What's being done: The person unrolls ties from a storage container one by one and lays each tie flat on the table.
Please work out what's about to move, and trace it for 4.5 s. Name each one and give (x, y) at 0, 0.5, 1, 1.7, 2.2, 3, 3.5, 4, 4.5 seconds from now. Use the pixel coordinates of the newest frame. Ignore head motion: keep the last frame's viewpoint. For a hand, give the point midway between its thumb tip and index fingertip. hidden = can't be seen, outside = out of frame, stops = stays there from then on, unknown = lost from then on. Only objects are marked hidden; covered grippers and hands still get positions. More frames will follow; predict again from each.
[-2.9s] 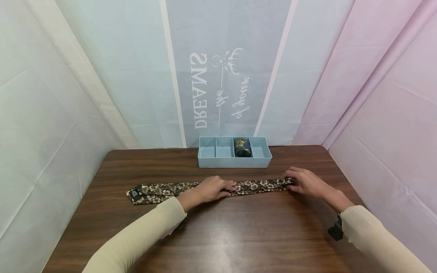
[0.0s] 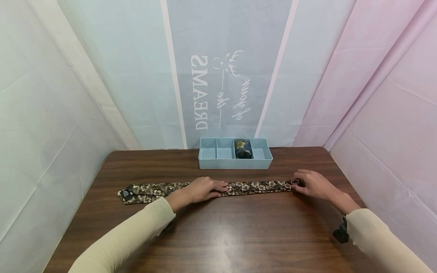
left hand: (228, 194) (224, 194) (221, 195) (218, 195) (205, 189) (175, 178) (152, 183) (136, 190) (130, 192)
right hand: (297, 186) (303, 182) (305, 183) stops

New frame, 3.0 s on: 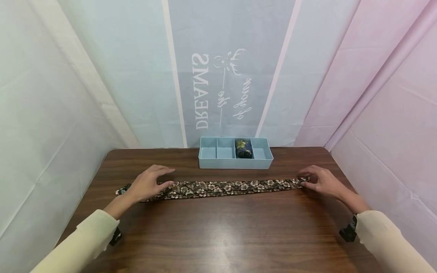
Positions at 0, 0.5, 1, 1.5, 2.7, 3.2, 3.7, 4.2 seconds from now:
brown floral tie: (213, 189) (213, 189) (213, 189) (214, 189) (214, 189) (214, 189) (215, 182) (216, 175)
left hand: (175, 178) (152, 182) (136, 189) (130, 192) (135, 190) (133, 185) (131, 176) (135, 169)
right hand: (306, 180) (306, 182) (307, 183) (307, 183) (307, 182) (309, 180) (311, 172) (312, 167)

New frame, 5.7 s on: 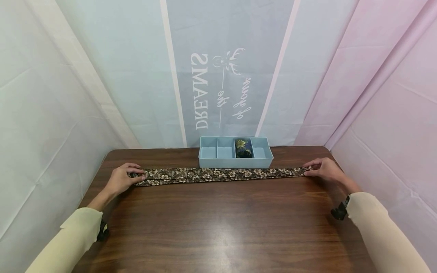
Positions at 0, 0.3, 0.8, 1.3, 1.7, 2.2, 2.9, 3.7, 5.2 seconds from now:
left hand: (145, 177) (144, 179) (145, 174) (150, 161) (163, 154) (178, 150) (194, 146) (211, 146) (220, 149)
right hand: (309, 171) (309, 172) (309, 169) (308, 155) (301, 148) (288, 143) (270, 141) (253, 144) (243, 146)

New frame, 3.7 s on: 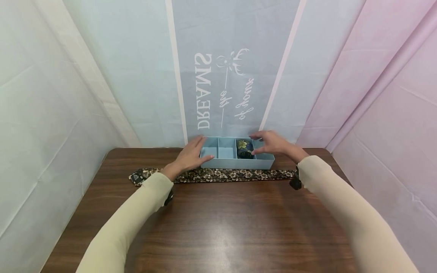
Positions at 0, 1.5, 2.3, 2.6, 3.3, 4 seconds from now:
left hand: (212, 146) (222, 149) unknown
right hand: (255, 145) (244, 147) (245, 146) (246, 145) (247, 144) (248, 142)

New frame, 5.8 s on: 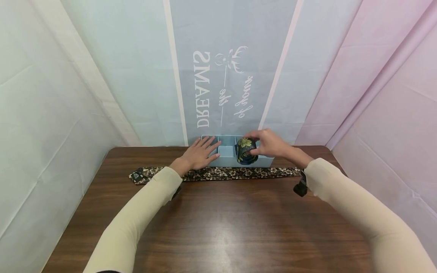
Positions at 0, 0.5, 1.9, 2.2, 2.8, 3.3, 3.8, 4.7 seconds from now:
navy tie with green flowers: (246, 151) (245, 159) (238, 184) (236, 186) (232, 189) stops
right hand: (248, 145) (247, 153) (237, 181) (234, 182) (232, 185) (230, 186) (230, 186) (231, 192)

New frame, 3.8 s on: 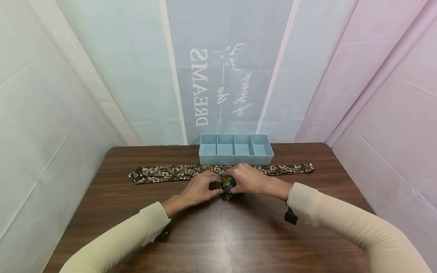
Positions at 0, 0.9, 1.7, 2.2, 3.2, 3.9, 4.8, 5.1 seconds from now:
navy tie with green flowers: (231, 187) (232, 189) (235, 189) (237, 189) (241, 190) (244, 190) (246, 189) (248, 189)
left hand: (225, 189) (226, 191) (226, 192) (225, 193) (234, 192) (233, 197) (231, 196) (239, 194)
right hand: (229, 184) (230, 190) (236, 191) (236, 189) (244, 188) (248, 187) (252, 187) (254, 186)

